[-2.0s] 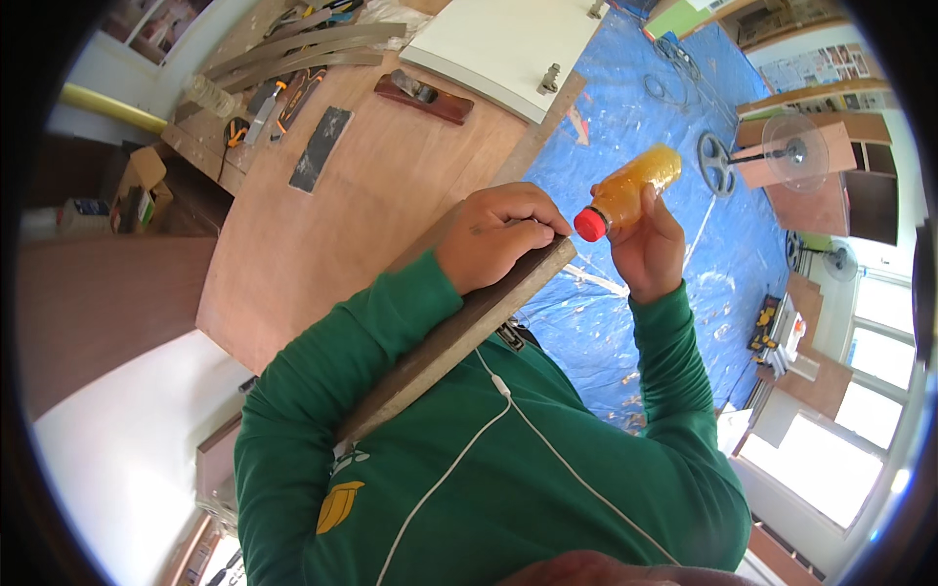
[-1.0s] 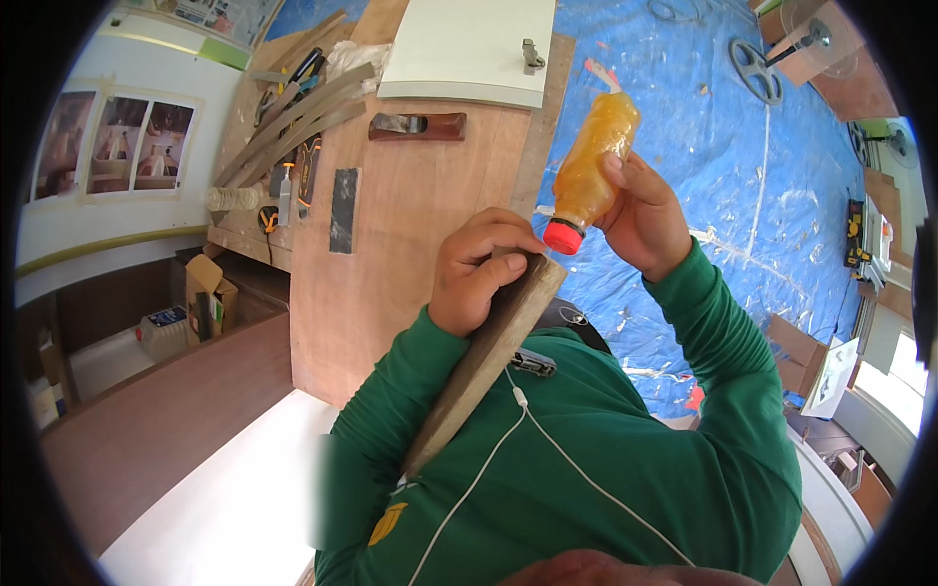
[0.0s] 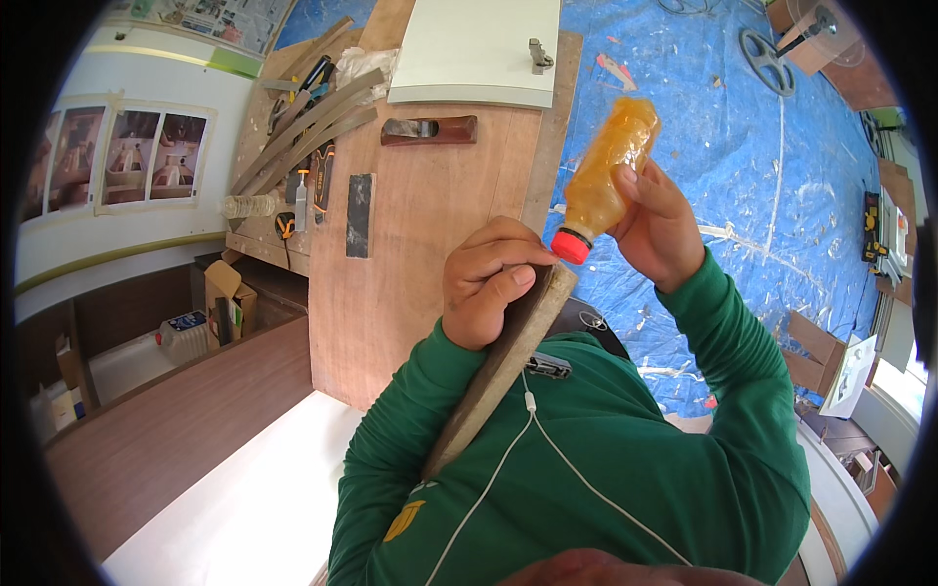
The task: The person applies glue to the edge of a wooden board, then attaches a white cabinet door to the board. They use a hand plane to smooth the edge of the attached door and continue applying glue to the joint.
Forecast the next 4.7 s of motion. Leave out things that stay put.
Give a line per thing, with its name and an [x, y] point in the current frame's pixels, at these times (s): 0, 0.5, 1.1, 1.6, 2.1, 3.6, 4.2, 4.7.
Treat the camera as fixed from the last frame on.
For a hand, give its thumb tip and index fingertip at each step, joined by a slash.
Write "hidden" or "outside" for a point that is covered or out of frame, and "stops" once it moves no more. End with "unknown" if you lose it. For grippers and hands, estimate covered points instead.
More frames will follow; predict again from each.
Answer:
wooden board: [498, 366] [498, 367] [498, 363] [499, 362] [501, 363] [510, 346] stops
left hand: [528, 275]/[548, 257] [528, 276]/[547, 256] [545, 273]/[546, 259] [540, 263]/[539, 255] [540, 266]/[506, 266] [538, 274]/[497, 289] stops
right hand: [624, 164]/[594, 154] [618, 174]/[592, 163] [614, 175]/[595, 158] [615, 168]/[592, 158] [612, 171]/[592, 157] [610, 171]/[585, 144] [610, 167]/[586, 139] [610, 167]/[588, 131]

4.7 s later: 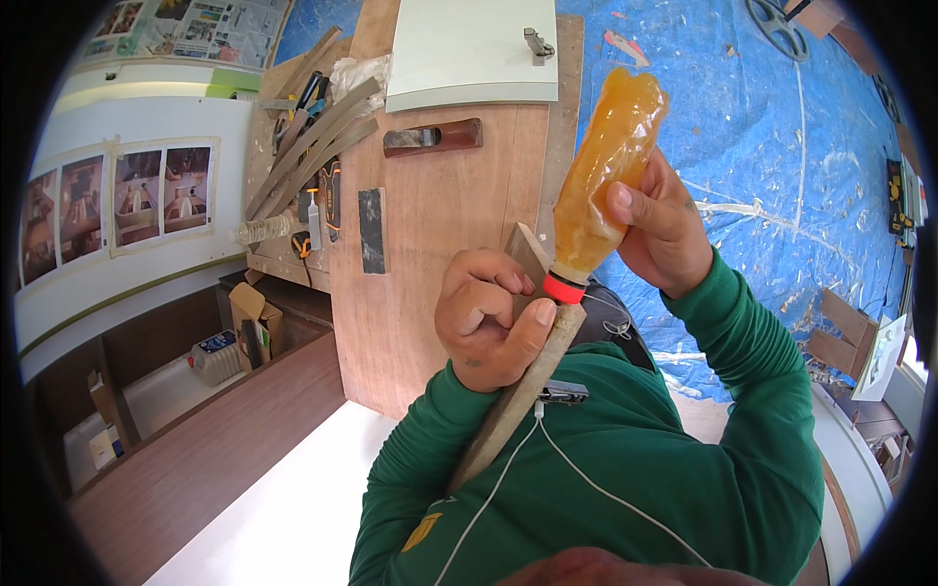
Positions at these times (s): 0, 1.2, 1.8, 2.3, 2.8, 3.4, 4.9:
wooden board: [517, 384] [516, 384] [517, 386] [517, 386] [517, 386] [513, 383] [495, 382]
left hand: [548, 303]/[506, 325] [548, 305]/[506, 320] [550, 303]/[504, 324] [552, 305]/[505, 323] [550, 303]/[504, 324] [546, 304]/[499, 322] [518, 307]/[501, 299]
right hand: [618, 186]/[593, 137] [614, 233]/[580, 143] [618, 225]/[566, 181] [615, 223]/[573, 179] [612, 224]/[572, 178] [620, 194]/[569, 183] [612, 164]/[562, 169]

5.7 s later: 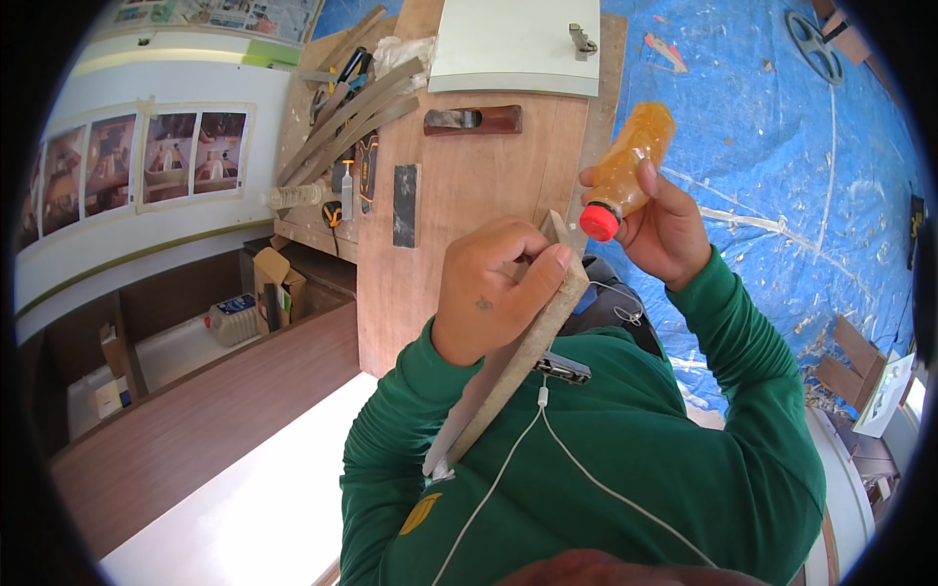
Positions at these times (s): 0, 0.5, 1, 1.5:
left hand: [555, 255]/[540, 263] [494, 258]/[497, 261] [523, 274]/[559, 257] [515, 275]/[558, 260]

